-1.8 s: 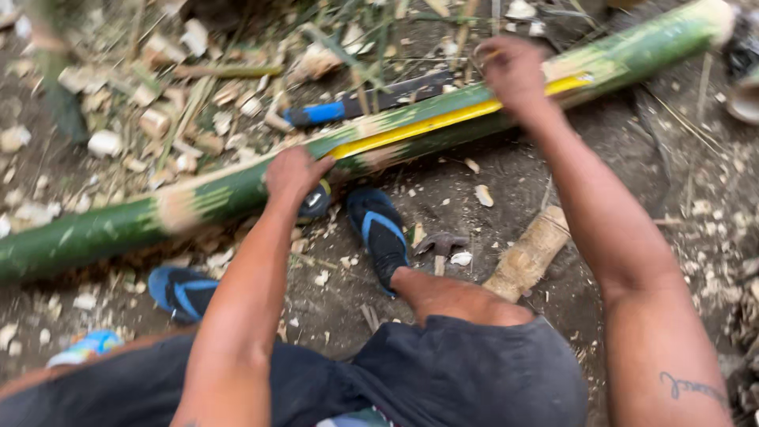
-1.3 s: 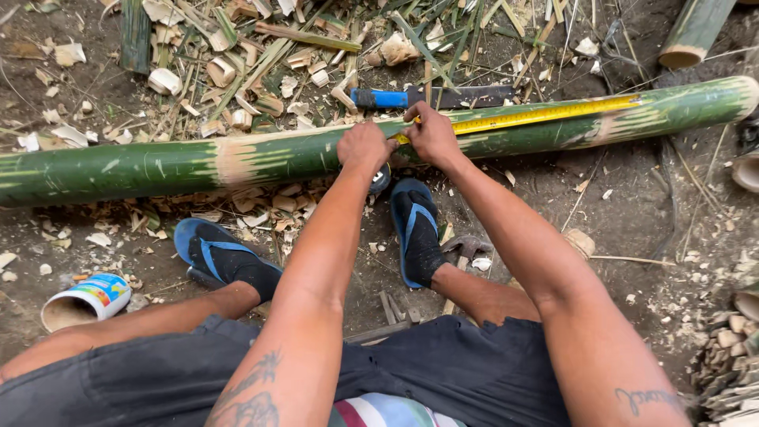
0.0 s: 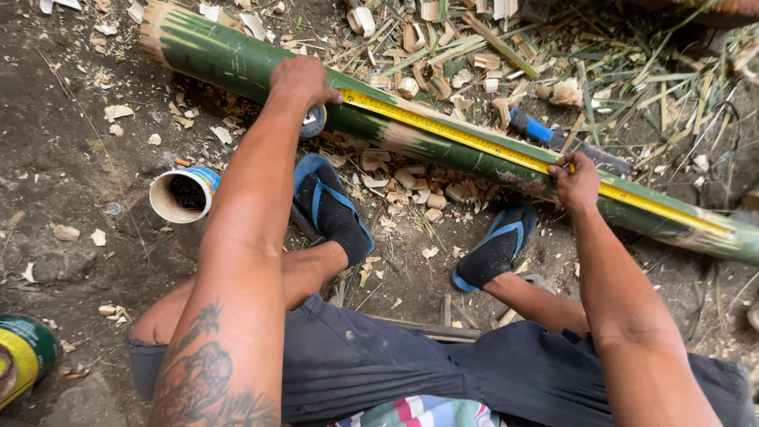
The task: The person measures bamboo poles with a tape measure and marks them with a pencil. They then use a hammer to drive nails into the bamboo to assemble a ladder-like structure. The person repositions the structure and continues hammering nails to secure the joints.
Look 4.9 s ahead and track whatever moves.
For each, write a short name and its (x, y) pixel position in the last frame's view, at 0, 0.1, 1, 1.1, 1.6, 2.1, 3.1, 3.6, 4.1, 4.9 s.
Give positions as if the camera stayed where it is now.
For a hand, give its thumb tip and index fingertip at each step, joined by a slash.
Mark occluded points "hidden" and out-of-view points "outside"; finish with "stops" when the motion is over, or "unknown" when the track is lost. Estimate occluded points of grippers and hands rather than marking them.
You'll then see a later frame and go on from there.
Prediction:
tape measure with yellow blade: (312, 121) (299, 116) (268, 93) (266, 93) (267, 93) (297, 114) (399, 228) (404, 234) (402, 226) (402, 226)
short yellow pencil: (570, 167) (567, 171) (339, 102) (336, 99) (339, 101) (339, 103) (593, 178) (575, 176) (579, 178) (496, 139)
long green bamboo pole: (439, 142) (439, 142) (439, 142) (439, 142) (439, 142) (439, 142) (439, 142) (439, 142) (439, 142) (505, 165)
left hand: (341, 106)/(312, 92) (330, 100)/(296, 87) (318, 92)/(293, 70) (317, 91)/(293, 71) (318, 91)/(293, 69) (320, 83)/(294, 79) (436, 207)/(425, 199) (429, 225)/(426, 213) (438, 204)/(436, 195) (403, 165)/(429, 107)
right hand: (550, 171)/(560, 169) (550, 170)/(561, 168) (329, 97)/(333, 92) (326, 96)/(331, 91) (331, 97)/(335, 94) (330, 96)/(333, 94) (586, 175)/(587, 170) (573, 174)/(571, 171) (569, 175)/(567, 173) (490, 190)/(495, 141)

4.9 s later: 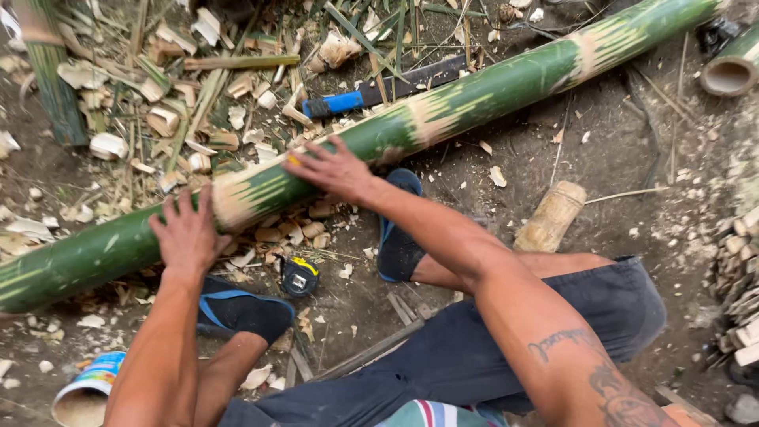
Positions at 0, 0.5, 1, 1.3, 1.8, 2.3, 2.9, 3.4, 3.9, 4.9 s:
tape measure with yellow blade: (299, 276) (299, 276) hidden hidden hidden (268, 254) (211, 355) hidden hidden hidden
short yellow pencil: (293, 160) (349, 157) (286, 255) (257, 299) (220, 356) (224, 349) (220, 350) (220, 350) hidden hidden
long green bamboo pole: (350, 152) outside stops
left hand: (234, 246)/(207, 187) (294, 220)/(282, 183) outside (170, 373)/(171, 362) (202, 355)/(199, 346) (207, 347)/(201, 340) (185, 395)/(175, 399) (20, 410)/outside (246, 266)/(229, 233) (549, 353)/(518, 291)
right hand: (333, 200)/(288, 165) (353, 170)/(345, 155) outside (94, 412)/(95, 376) (252, 293)/(244, 271) (251, 313)/(224, 289) (152, 350)/(144, 311) (167, 332)/(154, 288) (271, 293)/(251, 253) outside/(730, 54)

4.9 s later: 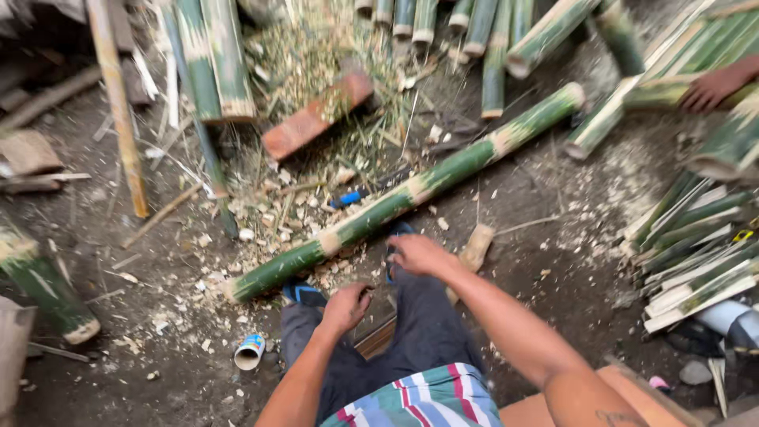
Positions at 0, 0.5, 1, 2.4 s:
left hand: (369, 294)/(370, 285) (334, 210)/(330, 201) (231, 39)/(230, 34) outside
right hand: (393, 260)/(392, 245) (399, 207)/(398, 191) outside outside

